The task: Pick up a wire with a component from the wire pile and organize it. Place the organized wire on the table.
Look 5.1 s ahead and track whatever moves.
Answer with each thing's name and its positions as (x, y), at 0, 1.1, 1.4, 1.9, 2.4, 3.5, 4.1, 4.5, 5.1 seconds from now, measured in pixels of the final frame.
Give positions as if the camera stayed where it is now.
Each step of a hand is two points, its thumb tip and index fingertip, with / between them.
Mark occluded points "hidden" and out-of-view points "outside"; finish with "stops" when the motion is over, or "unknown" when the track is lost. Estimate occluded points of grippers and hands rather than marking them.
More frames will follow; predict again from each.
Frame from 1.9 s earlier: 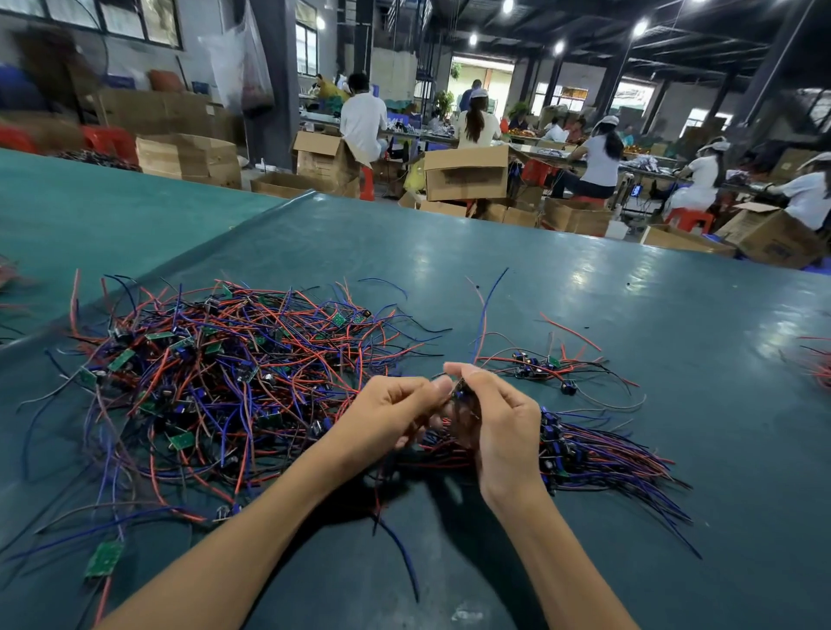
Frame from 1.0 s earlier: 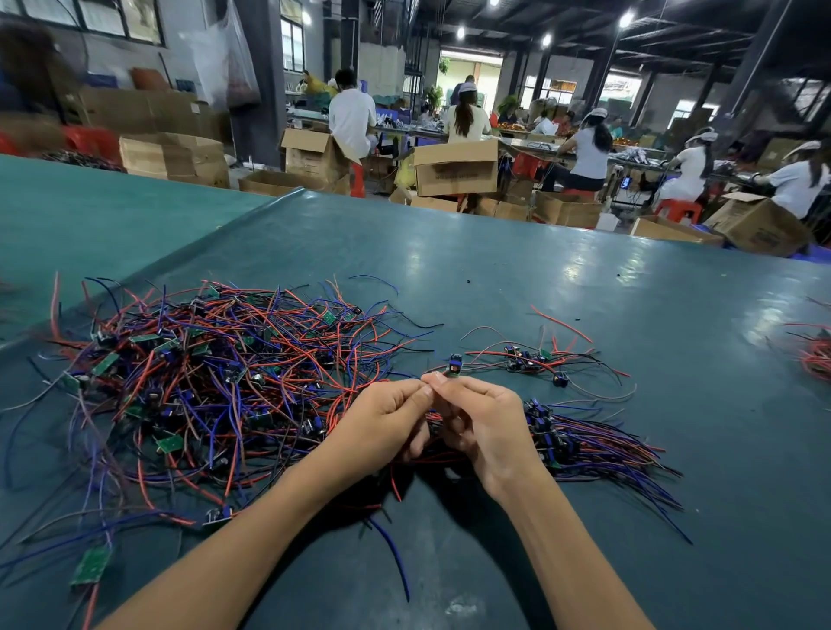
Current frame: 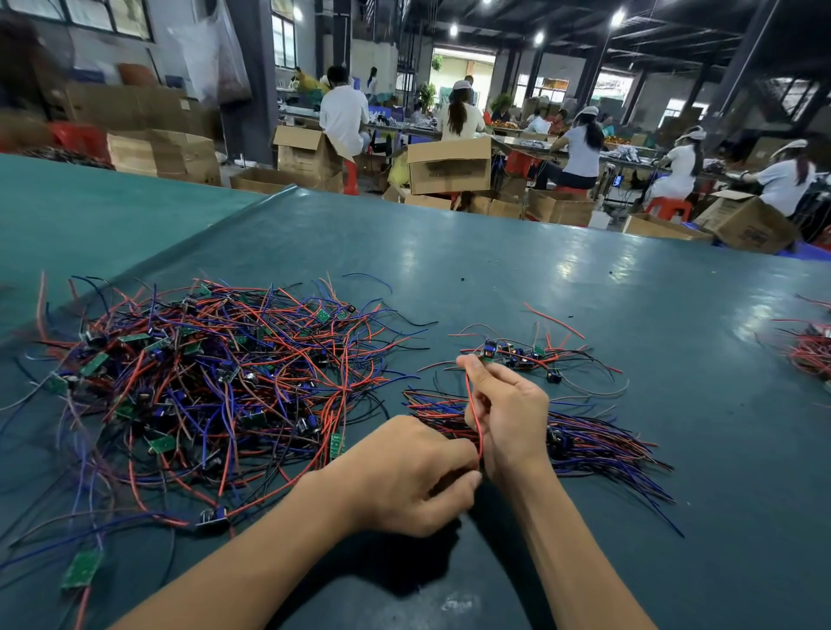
small circuit board with red, black and blue wires: (484, 356) (407, 366) (406, 382) (412, 371) (405, 359) (532, 405) (524, 399) (524, 399) hidden
left hand: (475, 470)/(448, 473) (403, 353)/(410, 363) (400, 351)/(392, 375) (405, 361)/(405, 367) (395, 349)/(409, 348) (460, 408)/(461, 405) (408, 372)/(427, 366) (265, 351)/(268, 338) (336, 261)/(341, 261)
right hand: (464, 359)/(455, 365) (405, 377)/(374, 396) (409, 388)/(381, 413) (414, 367)/(386, 391) (411, 370)/(400, 383) (581, 421)/(575, 418) (599, 420)/(587, 414) (406, 418)/(396, 410) (376, 409)/(364, 396)

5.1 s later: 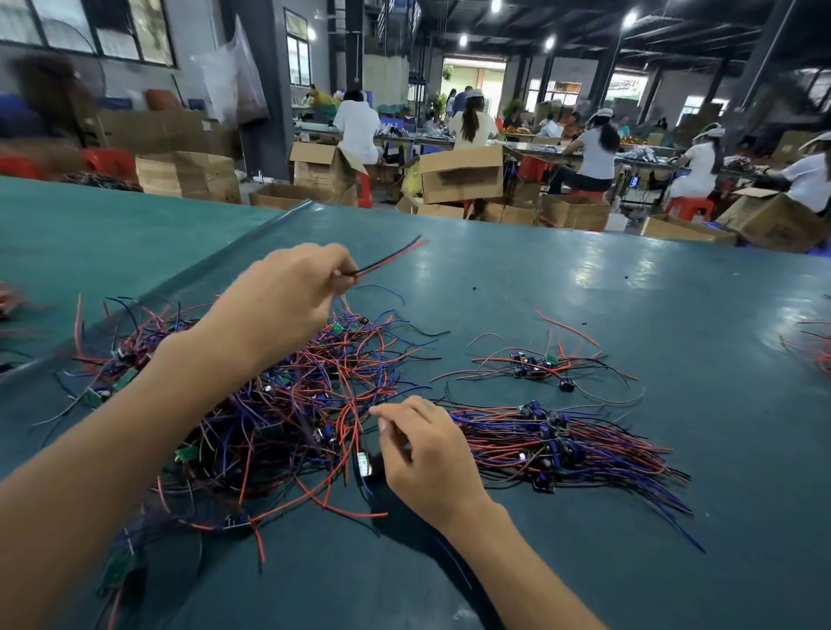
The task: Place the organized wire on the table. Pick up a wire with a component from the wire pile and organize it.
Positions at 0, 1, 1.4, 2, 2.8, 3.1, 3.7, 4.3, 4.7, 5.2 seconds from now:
small circuit board with red, black and blue wires: (331, 278) (412, 385) (408, 404) (400, 419) (420, 431) (423, 436) (447, 386) (427, 374) (408, 356) (403, 362)
left hand: (347, 280)/(351, 280) (407, 358)/(420, 359) (414, 381)/(425, 388) (413, 383)/(425, 400) (408, 335)/(415, 350) (394, 317)/(405, 339) (451, 391)/(460, 394) (424, 363)/(433, 364) (418, 358)/(435, 384) (414, 362)/(428, 385)
right hand: (388, 422)/(376, 409) (410, 385)/(403, 414) (397, 404)/(379, 435) (399, 399)/(379, 429) (416, 414)/(390, 436) (418, 416)/(390, 438) (444, 368)/(412, 393) (429, 384)/(400, 401) (427, 383)/(407, 414) (408, 405)/(398, 432)

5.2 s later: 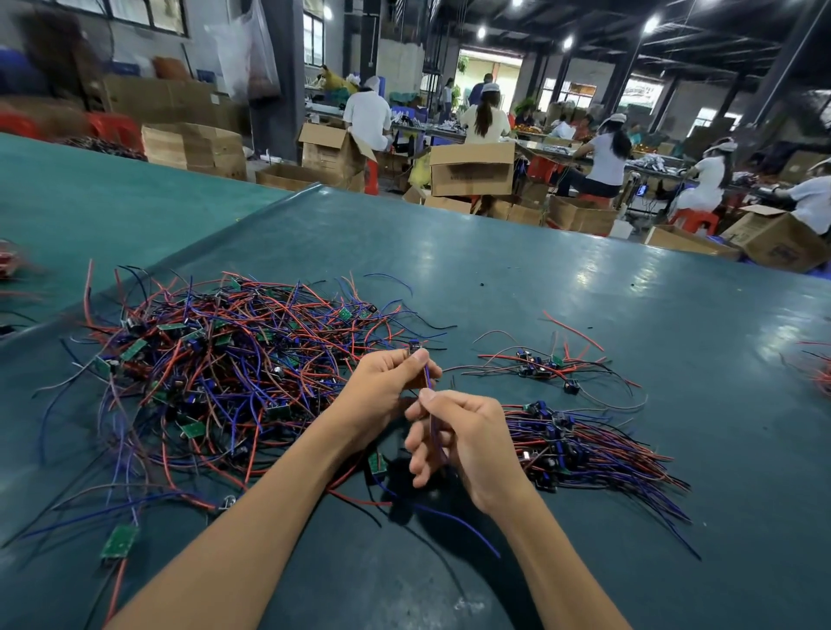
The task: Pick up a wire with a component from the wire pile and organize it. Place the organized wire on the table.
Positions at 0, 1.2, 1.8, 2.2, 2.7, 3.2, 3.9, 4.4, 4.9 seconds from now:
small circuit board with red, black and blue wires: (415, 351) (456, 366) (461, 378) (459, 366) (459, 355) (503, 352) (574, 396) (567, 421) (568, 417)
left hand: (426, 352)/(438, 376) (459, 385)/(478, 405) (461, 387)/(478, 407) (455, 383)/(473, 398) (456, 377)/(468, 387) (469, 372)/(467, 355) (475, 391)/(487, 379) (461, 412)/(469, 407) (381, 319)/(380, 303)
right hand: (419, 394)/(408, 421) (455, 371)/(453, 401) (457, 368)/(466, 403) (490, 359)/(477, 372) (459, 365)/(469, 364) (503, 361)/(487, 341) (627, 384)/(616, 384) (637, 431)/(643, 433) (458, 348)/(463, 328)

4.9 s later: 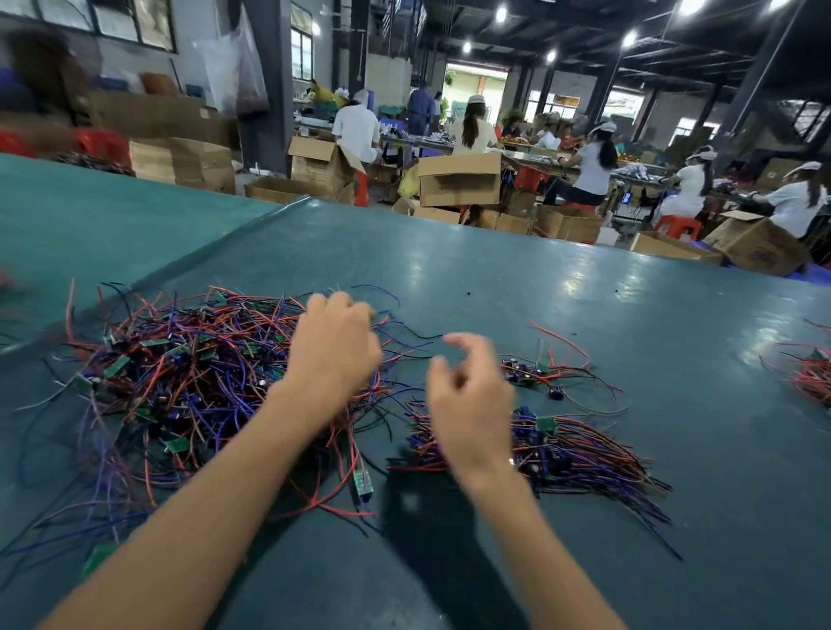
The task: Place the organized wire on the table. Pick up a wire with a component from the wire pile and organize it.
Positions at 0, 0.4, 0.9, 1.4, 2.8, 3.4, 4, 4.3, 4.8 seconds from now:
small circuit board with red, black and blue wires: hidden hidden hidden hidden (321, 307) (383, 286) (431, 376) (419, 376) (424, 400)
left hand: (365, 331)/(364, 315) (286, 348)/(287, 345) (288, 334)/(300, 328) (297, 362)/(303, 365) (295, 247)/(293, 260) (377, 314)/(398, 264) (429, 379)/(442, 377) (425, 378)/(430, 390) (432, 403)/(427, 415)
right hand: (440, 358)/(444, 339) (372, 424)/(365, 405) (366, 434)/(354, 424) (367, 432)/(356, 424) (369, 433)/(357, 425) (396, 392)/(382, 384) (426, 359)/(423, 366) (409, 363)/(410, 371) (434, 337)/(436, 350)

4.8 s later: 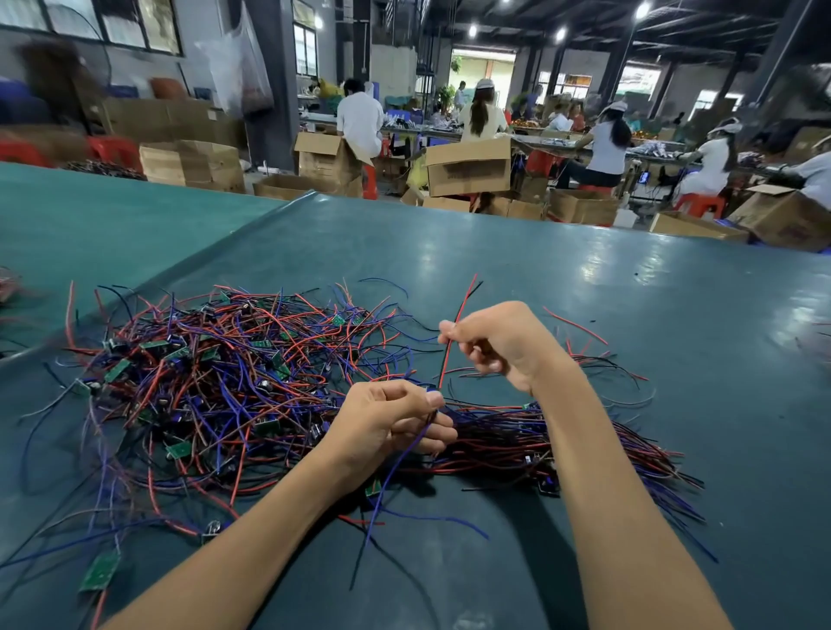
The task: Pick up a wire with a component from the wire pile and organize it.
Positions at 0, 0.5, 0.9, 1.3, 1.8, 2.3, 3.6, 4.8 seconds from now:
small circuit board with red, black and blue wires: (432, 396) (433, 406) (438, 411) (403, 319) (399, 338) (377, 340) (366, 318) (373, 320)
left hand: (441, 399)/(435, 412) (441, 409)/(434, 420) (445, 415)/(437, 422) (409, 327)/(417, 319) (409, 321)/(401, 336) (385, 326)/(387, 340) (364, 308)/(380, 319) (379, 314)/(376, 324)
right hand: (441, 329)/(444, 343) (456, 324)/(468, 346) (464, 320)/(461, 343) (443, 292)/(433, 315) (390, 349)/(389, 361) (379, 343)/(368, 357) (385, 366)/(418, 418) (406, 319)/(407, 346)

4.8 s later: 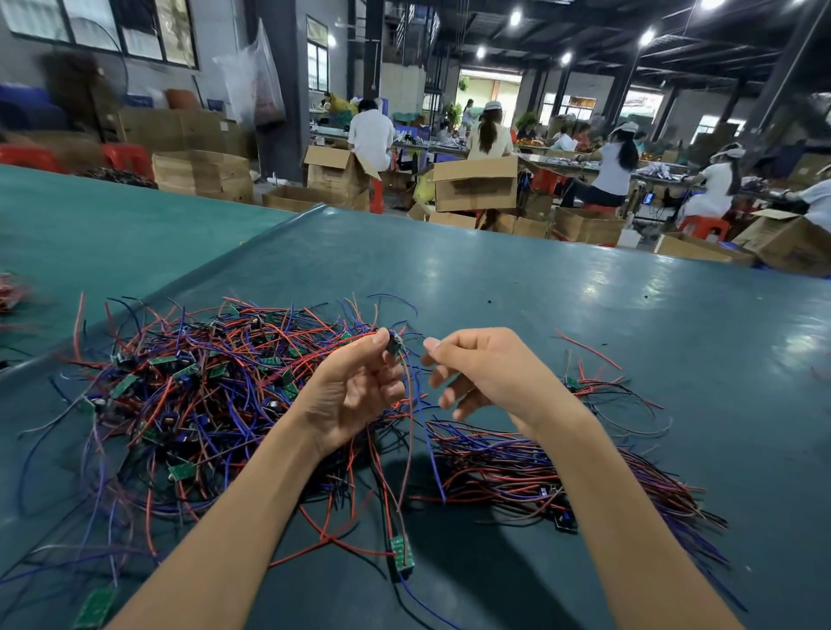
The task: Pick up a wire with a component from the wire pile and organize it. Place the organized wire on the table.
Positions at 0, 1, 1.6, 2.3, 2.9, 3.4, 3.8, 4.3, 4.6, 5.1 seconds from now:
small circuit board with red, black and blue wires: (392, 343) (419, 399) (464, 337) (567, 402) (582, 468) stops
small circuit board with red, black and blue wires: hidden hidden hidden hidden hidden hidden (347, 341) (360, 322) (381, 373) (393, 382)
left hand: (398, 337)/(393, 346) (426, 382)/(437, 391) (428, 379)/(444, 382) (465, 413)/(453, 421) (475, 440)/(461, 434) (317, 382)/(300, 359) (314, 360)/(316, 362) (369, 298)/(370, 296) (388, 355)/(389, 352) (393, 370)/(396, 357)
right hand: (424, 342)/(424, 369) (406, 362)/(410, 378) (486, 321)/(481, 325) (636, 394)/(633, 393) (690, 434)/(698, 439) (357, 420)/(376, 406) (362, 445)/(357, 438) (372, 433)/(362, 418) (409, 399)/(387, 393) (401, 399)/(395, 387)

